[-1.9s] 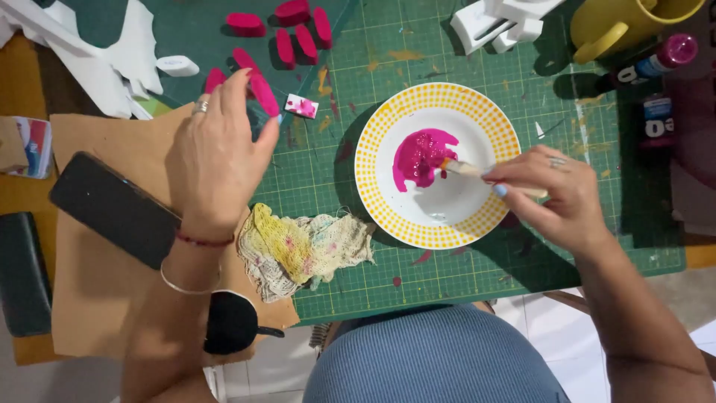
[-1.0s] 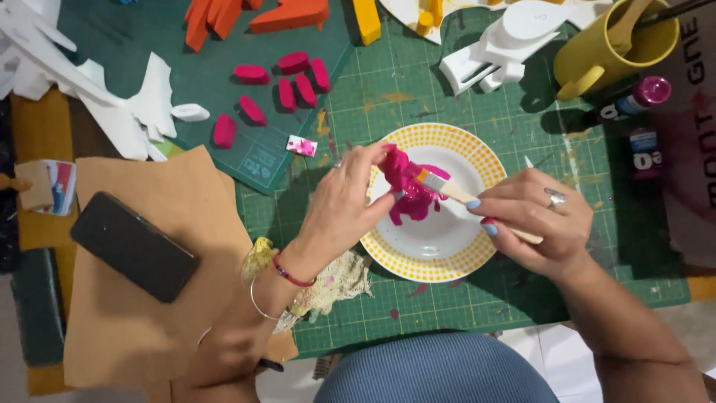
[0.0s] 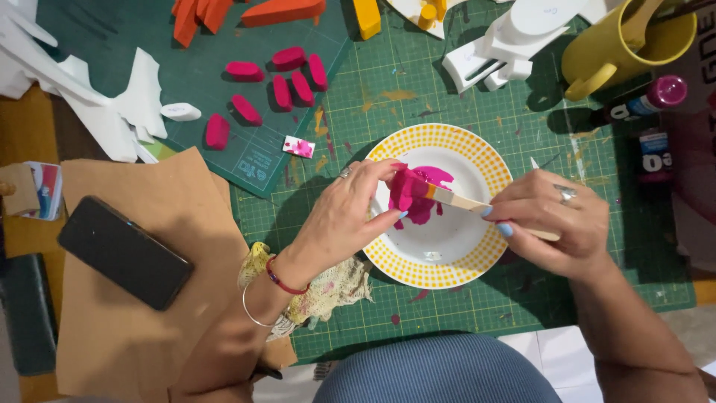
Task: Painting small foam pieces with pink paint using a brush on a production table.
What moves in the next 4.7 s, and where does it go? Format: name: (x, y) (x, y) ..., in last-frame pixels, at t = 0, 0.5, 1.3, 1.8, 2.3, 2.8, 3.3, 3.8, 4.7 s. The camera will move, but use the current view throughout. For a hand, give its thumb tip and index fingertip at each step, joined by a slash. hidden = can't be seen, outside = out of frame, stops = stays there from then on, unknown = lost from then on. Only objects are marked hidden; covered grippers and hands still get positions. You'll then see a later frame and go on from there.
pink oval foam piece: (399, 189) (399, 188) (400, 188) (396, 185) (398, 197) (398, 195) (390, 184) (395, 191) (401, 207)
wooden-handled flat paintbrush: (481, 208) (485, 218) (477, 220) (503, 213) (502, 211) (483, 226) (490, 227) (479, 231) (514, 217)
left hand: (396, 211)/(397, 166) (396, 211)/(399, 165) (398, 210)/(398, 167) (395, 208)/(402, 164) (393, 224)/(406, 177) (393, 221)/(401, 173) (390, 209)/(392, 167) (391, 216)/(396, 170) (392, 234)/(407, 190)
right hand: (500, 218)/(488, 215) (501, 231)/(489, 223) (493, 232)/(482, 223) (529, 230)/(513, 218) (531, 228)/(513, 214) (499, 244)/(487, 230) (507, 245)/(496, 232) (495, 253)/(481, 236) (544, 224)/(521, 218)

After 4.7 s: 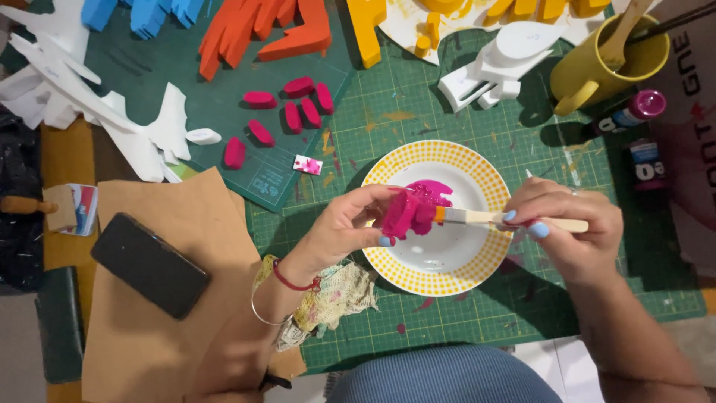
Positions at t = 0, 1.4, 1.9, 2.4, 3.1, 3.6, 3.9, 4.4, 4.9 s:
pink oval foam piece: (399, 214) (379, 168) (380, 173) (373, 165) (378, 168) (374, 167) (381, 168) (384, 174) (386, 175)
wooden-handled flat paintbrush: (502, 218) (449, 211) (455, 212) (459, 216) (449, 218) (467, 208) (439, 220) (450, 221) (449, 220)
left hand: (391, 238)/(405, 198) (381, 197)/(365, 145) (370, 183)/(368, 152) (364, 172)/(362, 152) (368, 179)/(361, 169) (361, 176)/(370, 164) (370, 181)/(369, 166) (383, 187)/(369, 175) (384, 188)/(371, 176)
right hand: (530, 223)/(510, 219) (461, 225)/(450, 213) (470, 225)/(457, 215) (474, 227)/(460, 220) (457, 237)/(448, 227) (481, 227)/(470, 216) (453, 238)/(444, 237) (460, 248)/(454, 232) (456, 245)/(450, 231)

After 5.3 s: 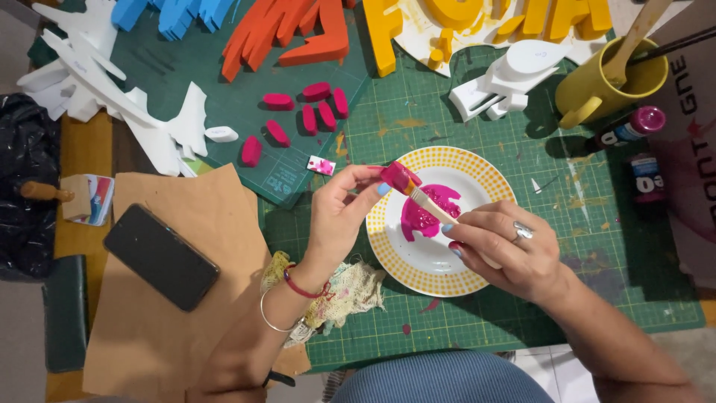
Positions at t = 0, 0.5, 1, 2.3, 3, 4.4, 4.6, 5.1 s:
pink oval foam piece: (401, 177) (391, 172) (398, 178) (394, 176) (397, 180) (404, 190) (415, 200) (421, 214)
wooden-handled flat paintbrush: (447, 221) (455, 230) (450, 224) (457, 228) (445, 226) (509, 194) (498, 204) (497, 179)
left hand: (389, 182)/(386, 172) (380, 177)/(376, 169) (390, 185)/(383, 178) (388, 187)/(384, 173) (390, 190)/(382, 178) (385, 205)/(395, 202) (396, 214)/(405, 209) (402, 215)/(412, 213)
right hand: (456, 242)/(450, 231) (460, 254)/(455, 243) (455, 245)/(449, 236) (465, 252)/(461, 240) (451, 257)/(448, 239) (548, 192)/(538, 184) (531, 190)/(518, 189) (525, 164)/(518, 167)

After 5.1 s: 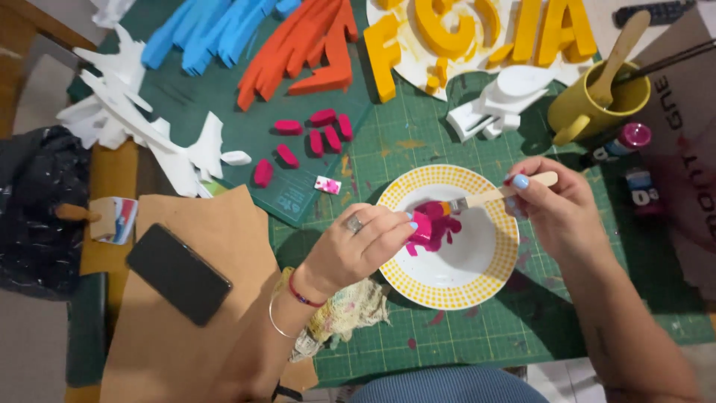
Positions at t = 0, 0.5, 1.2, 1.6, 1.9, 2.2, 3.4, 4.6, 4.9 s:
pink oval foam piece: (420, 227) (408, 200) (399, 198) (382, 213) (374, 230) (374, 237) (403, 229) (398, 221) (404, 224)
wooden-handled flat paintbrush: (492, 195) (494, 190) (486, 200) (493, 200) (487, 223) (470, 239) (480, 214) stops
left hand: (402, 229)/(411, 226) (388, 209)/(396, 192) (383, 202)/(392, 190) (375, 214)/(389, 211) (370, 221)/(388, 215) (373, 229)/(387, 224) (384, 222)/(399, 214) (381, 216)/(393, 205) (384, 218)/(399, 207)
right hand: (518, 180)/(512, 183) (523, 178)/(513, 178) (515, 187)/(502, 192) (530, 202)/(516, 192) (522, 233)/(500, 219) (500, 252)/(483, 235) (512, 194)/(498, 201) (514, 193)/(500, 201) (507, 200)/(494, 206)

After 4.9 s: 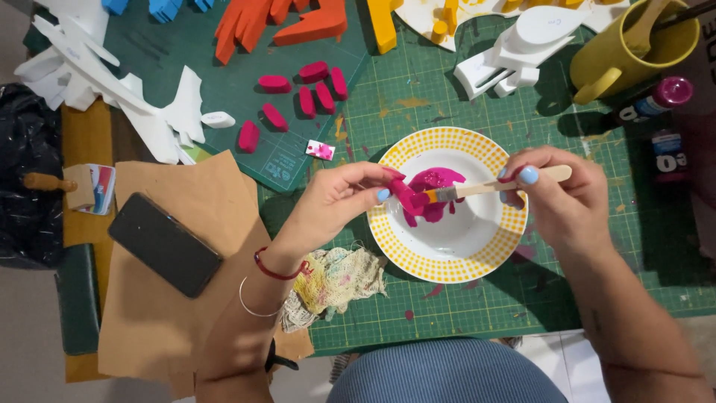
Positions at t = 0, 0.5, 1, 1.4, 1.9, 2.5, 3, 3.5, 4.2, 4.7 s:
pink oval foam piece: (406, 197) (408, 189) (404, 189) (416, 211) (418, 219) (401, 198) (393, 179) (239, 96) stops
wooden-handled flat paintbrush: (491, 187) (490, 189) (485, 190) (494, 195) (496, 188) (506, 177) (489, 179) (508, 164) (512, 162) (487, 158)
left hand: (383, 190)/(401, 177) (393, 200)/(396, 169) (387, 197)/(395, 174) (393, 214)/(409, 168) (393, 220)/(407, 169) (382, 190)/(387, 148) (369, 173)/(382, 152) (219, 100)/(210, 66) (228, 85)/(231, 83) (229, 93)/(231, 85)
right hand: (526, 170)/(509, 176) (523, 175)/(505, 180) (521, 176)/(504, 182) (528, 175)/(510, 181) (528, 166)/(512, 174) (544, 159)/(526, 165) (523, 166)/(507, 168) (544, 155)/(530, 155) (548, 150)/(534, 149) (519, 147)/(506, 149)

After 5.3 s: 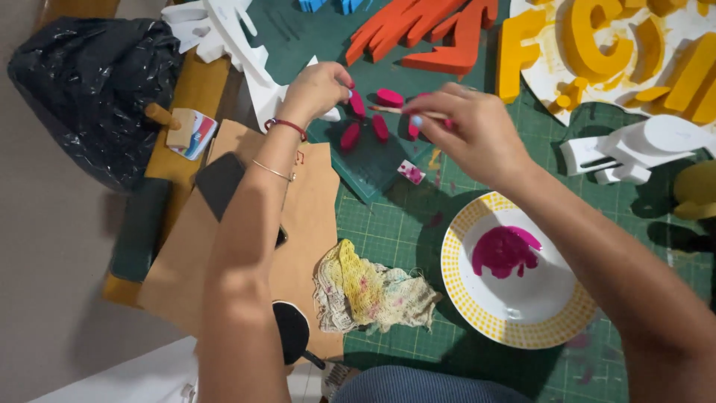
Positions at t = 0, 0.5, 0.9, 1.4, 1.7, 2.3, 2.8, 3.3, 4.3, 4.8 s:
wooden-handled flat paintbrush: (408, 112) (400, 85) (400, 90) (400, 92) (401, 88) (382, 79) (394, 78) (401, 79) (380, 81) (360, 98)
left hand: (346, 93)/(349, 89) (345, 90)/(347, 90) (331, 83)/(341, 80) (350, 112)/(344, 86) (349, 110)/(347, 89) (356, 113)/(344, 89) (356, 113)/(344, 90) (355, 114)/(345, 89) (329, 90)/(339, 88) (323, 86)/(330, 96)
right hand: (420, 118)/(405, 112) (417, 73)/(409, 81) (415, 79)/(408, 88) (415, 80)/(406, 87) (417, 74)/(409, 84) (396, 65)/(387, 75) (407, 63)/(397, 72) (413, 65)/(408, 75) (396, 74)/(387, 80) (357, 100)/(361, 101)

